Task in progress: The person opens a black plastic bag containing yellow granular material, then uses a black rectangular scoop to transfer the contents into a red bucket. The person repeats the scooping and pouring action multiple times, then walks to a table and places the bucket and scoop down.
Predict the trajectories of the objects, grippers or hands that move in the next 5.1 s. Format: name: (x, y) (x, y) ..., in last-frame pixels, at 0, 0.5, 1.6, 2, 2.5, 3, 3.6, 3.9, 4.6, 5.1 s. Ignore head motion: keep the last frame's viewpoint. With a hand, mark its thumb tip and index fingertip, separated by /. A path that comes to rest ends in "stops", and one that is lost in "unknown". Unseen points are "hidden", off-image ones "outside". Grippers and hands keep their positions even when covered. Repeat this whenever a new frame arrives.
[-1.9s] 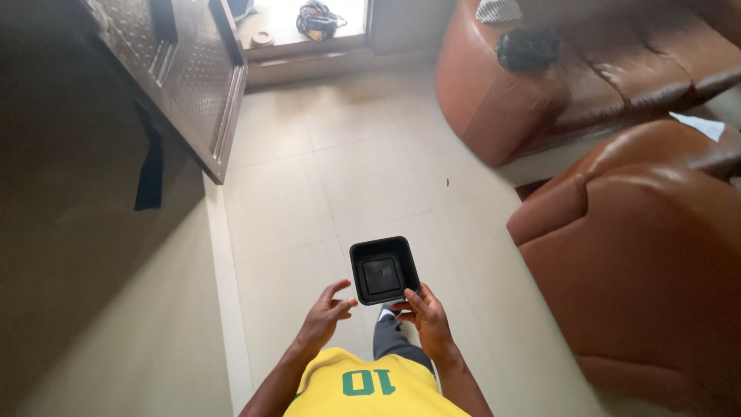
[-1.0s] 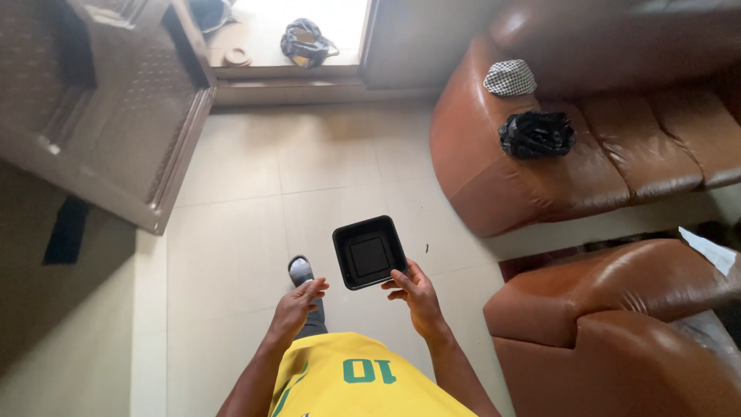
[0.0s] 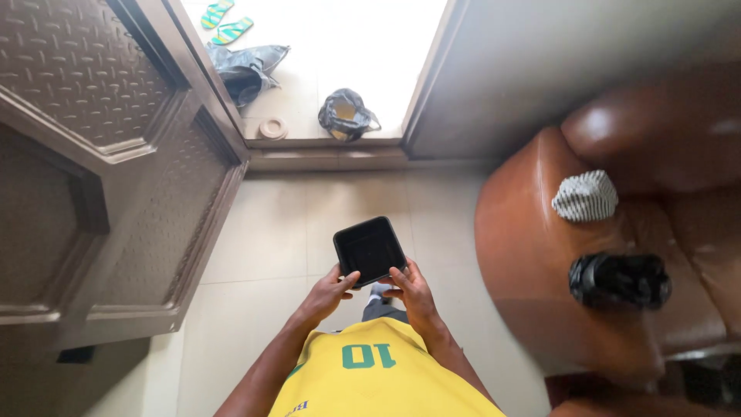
black square plastic scoop: (369, 251) (375, 113) (362, 41) (377, 57) (386, 80) (390, 82) (382, 83) (384, 99) (380, 95) (365, 78)
black plastic bag of yellow granules: (345, 115) (345, 115) (345, 115) (345, 115) (345, 115) (385, 106) (379, 94) (377, 85) (372, 59) (364, 55)
left hand: (357, 272)/(355, 266) (349, 148)/(341, 148) (332, 40)/(331, 46) (346, 62)/(345, 68) (373, 91)/(373, 90) (375, 91)/(370, 83) (370, 91)/(371, 86) (369, 89)/(369, 84) (360, 88)/(355, 81) (346, 94)/(346, 100)
right hand: (393, 270)/(395, 256) (392, 115)/(400, 116) (362, 42)/(374, 46) (372, 60)/(388, 62) (379, 85)/(393, 85) (383, 87)/(395, 83) (376, 86)/(383, 88) (390, 103)/(392, 104) (390, 95)/(391, 94) (376, 71)/(371, 73)

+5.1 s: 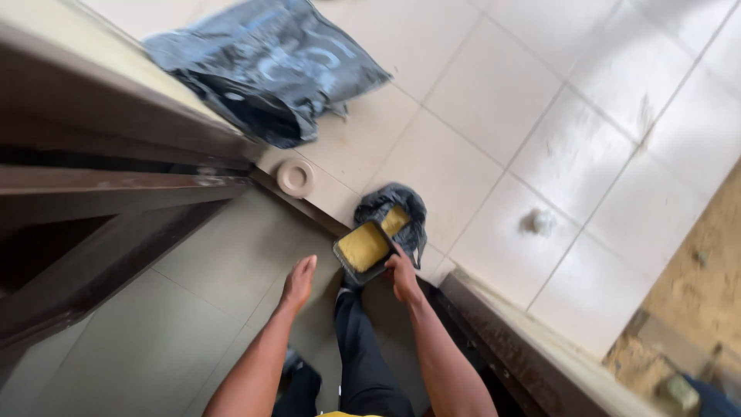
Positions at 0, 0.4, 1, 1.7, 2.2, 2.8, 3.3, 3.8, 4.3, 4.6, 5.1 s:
black square plastic scoop: (365, 251) (287, 310) outside outside outside outside outside outside outside outside outside
left hand: (316, 259)/(315, 255) (210, 339)/(245, 312) outside outside outside outside outside outside outside outside outside
right hand: (389, 262)/(384, 240) (319, 309)/(304, 284) outside outside outside outside outside outside outside outside outside

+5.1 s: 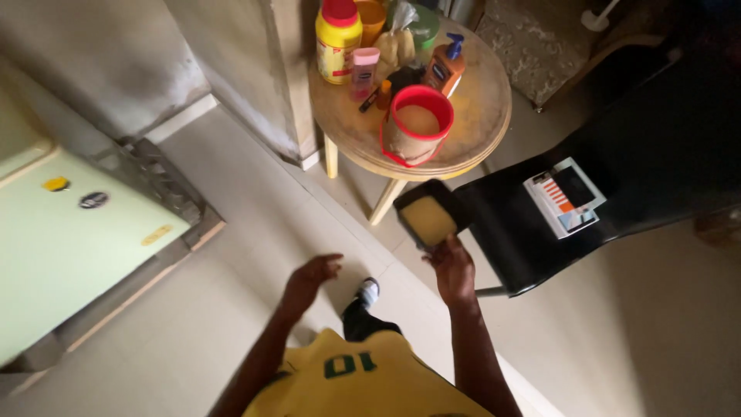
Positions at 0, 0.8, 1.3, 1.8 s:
black square plastic scoop: (432, 215) (531, 135) (489, 124) (474, 112)
left hand: (332, 271)/(339, 260) (430, 153)/(430, 127) (419, 148)/(434, 97) (410, 128)/(433, 80)
right hand: (451, 239)/(436, 237) (554, 154)/(560, 141) (493, 137)/(536, 131) (460, 128)/(516, 123)

